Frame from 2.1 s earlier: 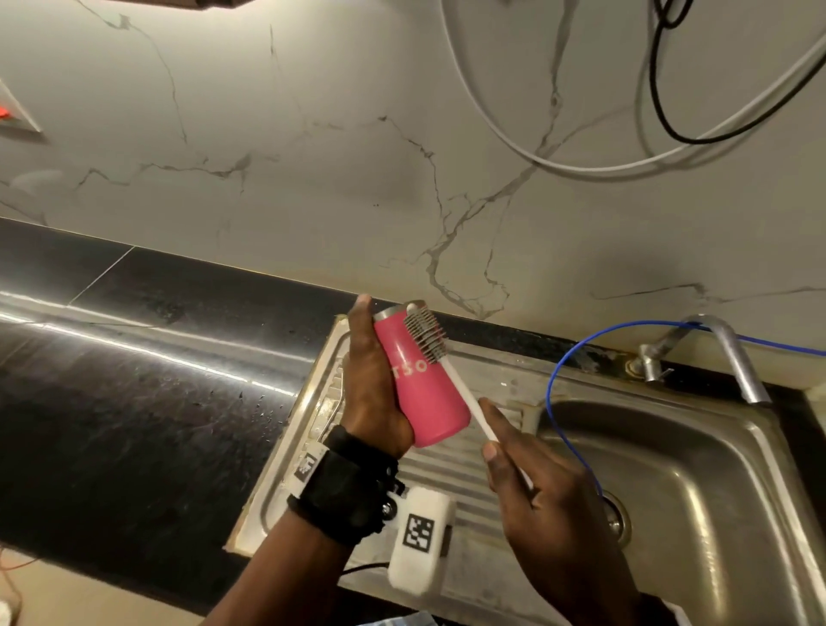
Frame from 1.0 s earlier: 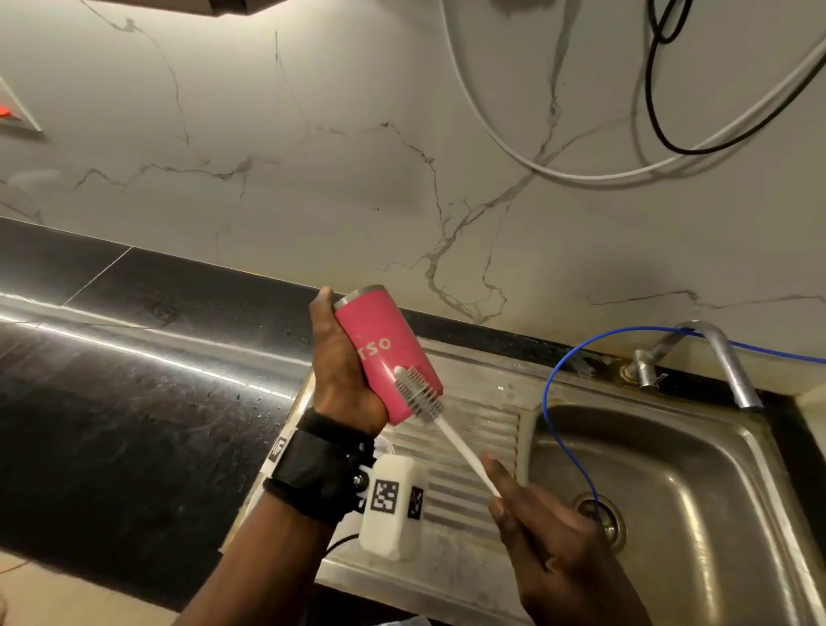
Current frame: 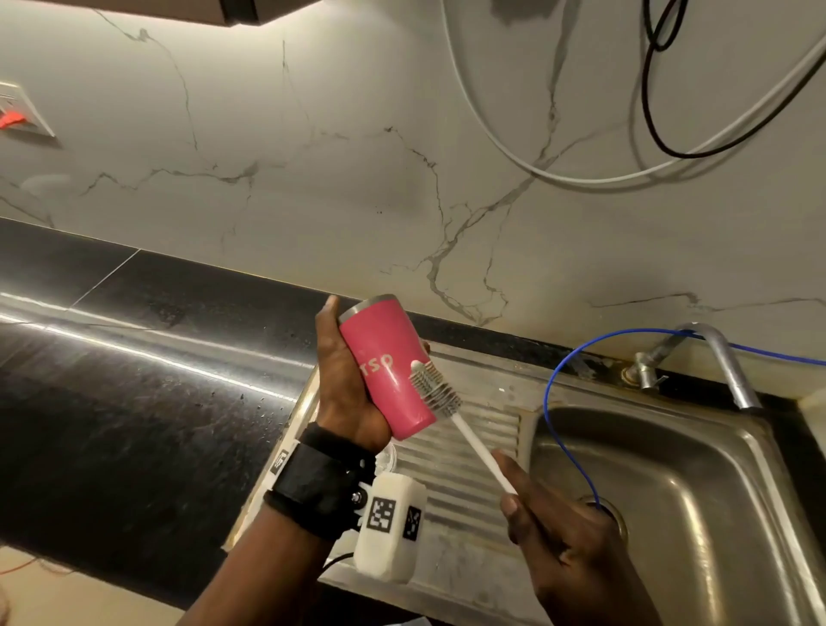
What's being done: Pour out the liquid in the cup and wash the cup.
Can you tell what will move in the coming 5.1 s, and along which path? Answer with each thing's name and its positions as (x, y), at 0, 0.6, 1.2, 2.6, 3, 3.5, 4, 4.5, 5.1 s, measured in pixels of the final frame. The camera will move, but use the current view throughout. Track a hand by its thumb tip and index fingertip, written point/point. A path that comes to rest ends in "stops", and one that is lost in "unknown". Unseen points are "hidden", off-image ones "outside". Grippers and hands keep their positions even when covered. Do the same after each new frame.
pink steel tumbler: (390, 365) (435, 405) (436, 402) (382, 391) (386, 383) (406, 384) (384, 378) (414, 399) (432, 382)
white bottle brush: (488, 458) (470, 423) (471, 416) (482, 492) (483, 511) (507, 470) (520, 492) (549, 516) (533, 498)
left hand: (343, 294)/(405, 321) (392, 332)/(439, 350) (395, 318)/(447, 344) (333, 316)/(394, 344) (330, 310)/(392, 333) (346, 306)/(426, 325) (321, 307)/(405, 320) (365, 329)/(437, 353) (374, 324)/(451, 350)
right hand: (503, 506)/(495, 447) (485, 465)/(479, 408) (486, 457)/(477, 398) (504, 545)/(489, 482) (512, 570)/(495, 501) (522, 519)/(510, 460) (541, 552)/(523, 491) (570, 571)/(561, 508) (557, 541)/(547, 480)

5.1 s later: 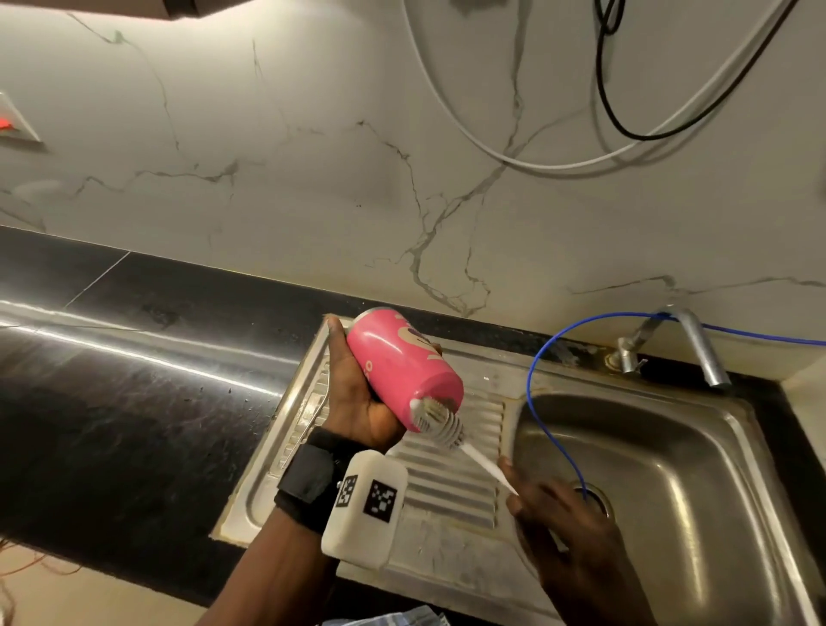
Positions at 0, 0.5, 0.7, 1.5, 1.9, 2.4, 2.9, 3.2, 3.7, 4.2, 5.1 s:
pink steel tumbler: (401, 365) (409, 365) (413, 359) (406, 357) (402, 374) (393, 362) (388, 352) (387, 349) (391, 375) (414, 427) (417, 423)
white bottle brush: (493, 470) (484, 456) (479, 444) (489, 428) (477, 417) (490, 410) (463, 450) (462, 434) (497, 437) (534, 439) (477, 422)
left hand: (342, 309)/(421, 334) (351, 309)/(425, 336) (356, 306)/(430, 334) (349, 301)/(425, 320) (347, 314)/(424, 337) (335, 303)/(411, 322) (328, 300)/(411, 316) (322, 299)/(402, 311) (338, 310)/(400, 332) (453, 457)/(423, 386) (433, 468)/(417, 387)
right hand: (516, 510)/(505, 452) (502, 486)/(490, 442) (497, 464)/(487, 426) (505, 453)/(497, 411) (489, 448)/(485, 403) (497, 443)/(496, 399) (475, 474)/(465, 430) (480, 457)/(469, 412) (520, 475)/(500, 429) (552, 451)/(557, 462) (499, 416)/(492, 416)

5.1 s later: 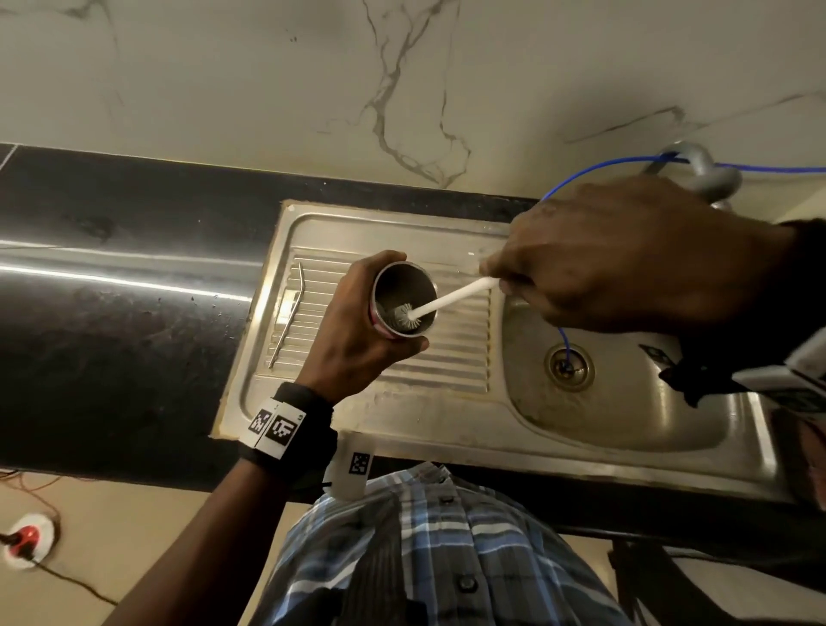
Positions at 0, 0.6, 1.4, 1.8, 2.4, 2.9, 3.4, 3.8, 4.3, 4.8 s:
pink steel tumbler: (403, 302) (408, 294) (457, 308) (452, 310) (417, 299) (432, 296) (418, 296) (410, 301) (426, 308) (437, 318)
white bottle brush: (472, 289) (513, 281) (517, 324) (503, 322) (479, 295) (478, 275) (470, 265) (475, 257) (464, 281) (468, 285)
left hand: (425, 346)/(398, 264) (429, 332)/(402, 257) (476, 348)/(452, 268) (465, 350)/(448, 275) (435, 340)/(415, 261) (446, 340)/(433, 259) (437, 339)/(419, 261) (430, 342)/(411, 269) (447, 352)/(425, 270) (455, 364)/(439, 281)
right hand: (498, 278)/(489, 280) (522, 275)/(574, 271) (533, 318)/(574, 328) (515, 320)/(547, 325) (502, 289)/(528, 296) (494, 264)/(507, 269) (490, 249)/(516, 253) (494, 238)/(511, 234) (480, 264)/(508, 263) (487, 264)/(515, 265)

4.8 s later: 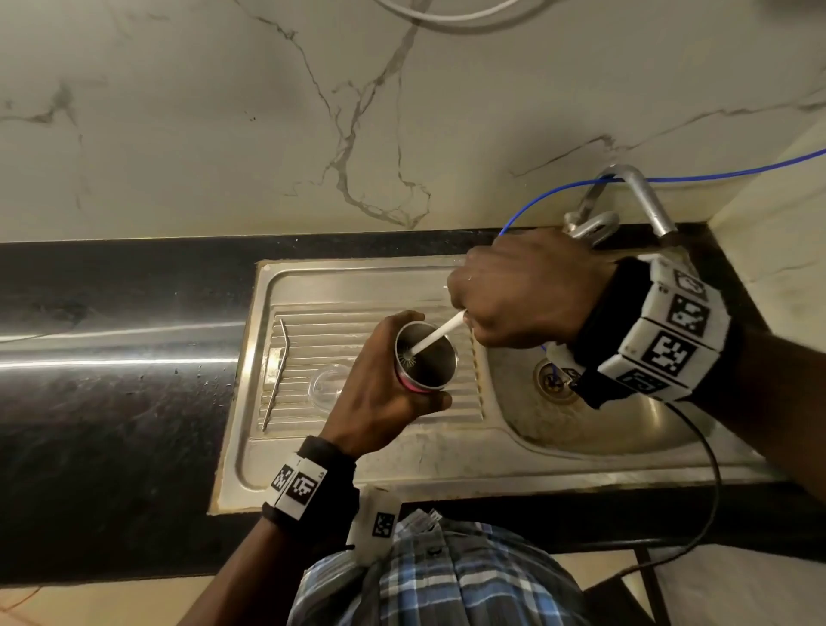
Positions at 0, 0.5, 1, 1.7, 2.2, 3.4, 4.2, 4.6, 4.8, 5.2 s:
pink steel tumbler: (423, 358) (427, 353) (432, 357) (437, 350) (429, 349) (422, 344) (413, 342) (420, 338) (416, 340) (398, 333)
white bottle brush: (448, 327) (448, 320) (443, 323) (444, 322) (436, 324) (439, 343) (465, 323) (457, 332) (458, 335) (464, 320)
left hand: (448, 400)/(420, 322) (450, 395)/(424, 320) (453, 398)/(431, 324) (460, 392)/(441, 315) (455, 388)/(430, 316) (447, 379)/(419, 314) (440, 378)/(411, 314) (443, 375)/(421, 308) (441, 376)/(414, 308) (424, 370)/(395, 305)
right hand: (462, 304)/(487, 303) (456, 304)/(480, 295) (450, 306)/(460, 299) (448, 301)/(458, 294) (442, 301)/(453, 299) (441, 309)/(470, 318) (473, 288)/(506, 295) (471, 295)/(499, 302) (467, 302)/(498, 309) (475, 288)/(511, 293)

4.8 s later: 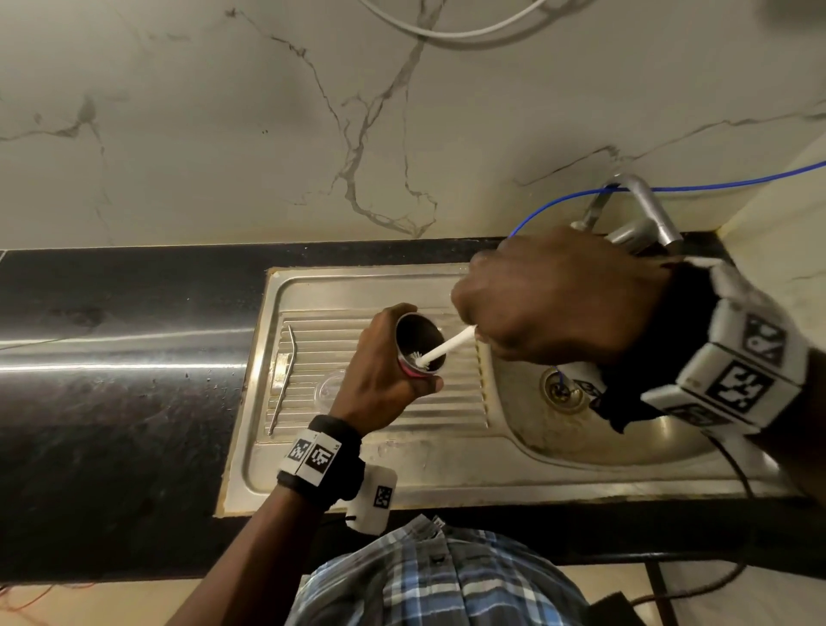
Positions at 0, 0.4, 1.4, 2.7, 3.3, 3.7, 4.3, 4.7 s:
pink steel tumbler: (419, 346) (402, 339) (428, 349) (432, 365) (439, 363) (451, 369) (442, 370) (437, 364)
white bottle brush: (458, 339) (464, 325) (465, 333) (476, 308) (474, 304) (460, 332) (451, 348) (443, 355)
left hand: (445, 382)/(418, 315) (427, 376)/(400, 312) (452, 389)/(424, 314) (455, 407)/(433, 335) (460, 405)/(439, 331) (468, 412)/(452, 338) (462, 413)/(445, 337) (458, 406)/(436, 327)
right hand: (467, 308)/(497, 314) (475, 294)/(509, 299) (476, 312)/(486, 308) (480, 282)/(483, 276) (475, 282)/(474, 273) (466, 302)/(485, 296) (461, 320)/(481, 319) (450, 321)/(475, 328)

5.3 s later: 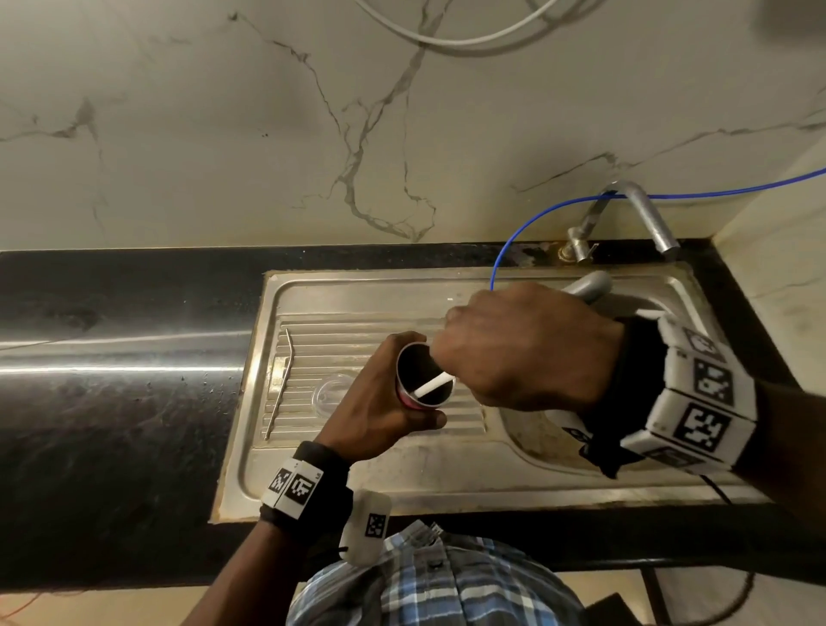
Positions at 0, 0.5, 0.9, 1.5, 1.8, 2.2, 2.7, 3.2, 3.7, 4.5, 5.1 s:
pink steel tumbler: (423, 377) (402, 366) (428, 363) (430, 349) (439, 333) stops
white bottle brush: (440, 381) (461, 360) (470, 368) (530, 345) (535, 363) (528, 375) (508, 340) (480, 345) (492, 365) (540, 377) (523, 392)
clear plastic lid: (334, 395) (334, 395) (334, 395) (334, 395) (334, 395) (334, 395) (334, 395) (353, 390) (420, 363) (430, 368) (430, 372)
left hand: (444, 416)/(423, 342) (423, 409)/(404, 336) (452, 407)/(428, 331) (451, 380)/(420, 327) (458, 359)/(424, 313) (464, 357)/(425, 310) (379, 414)/(362, 358) (379, 402)/(357, 352) (404, 328)/(413, 338) (408, 338)/(441, 347) (421, 332)/(444, 353)
right hand: (448, 347)/(464, 356) (472, 335)/(501, 337) (485, 355)/(489, 361) (559, 355)/(545, 345) (563, 387)/(554, 382) (551, 393)/(543, 387) (534, 362)/(524, 350) (505, 366)/(491, 350) (521, 389)/(506, 367) (578, 399)/(554, 364) (570, 409)/(530, 380)

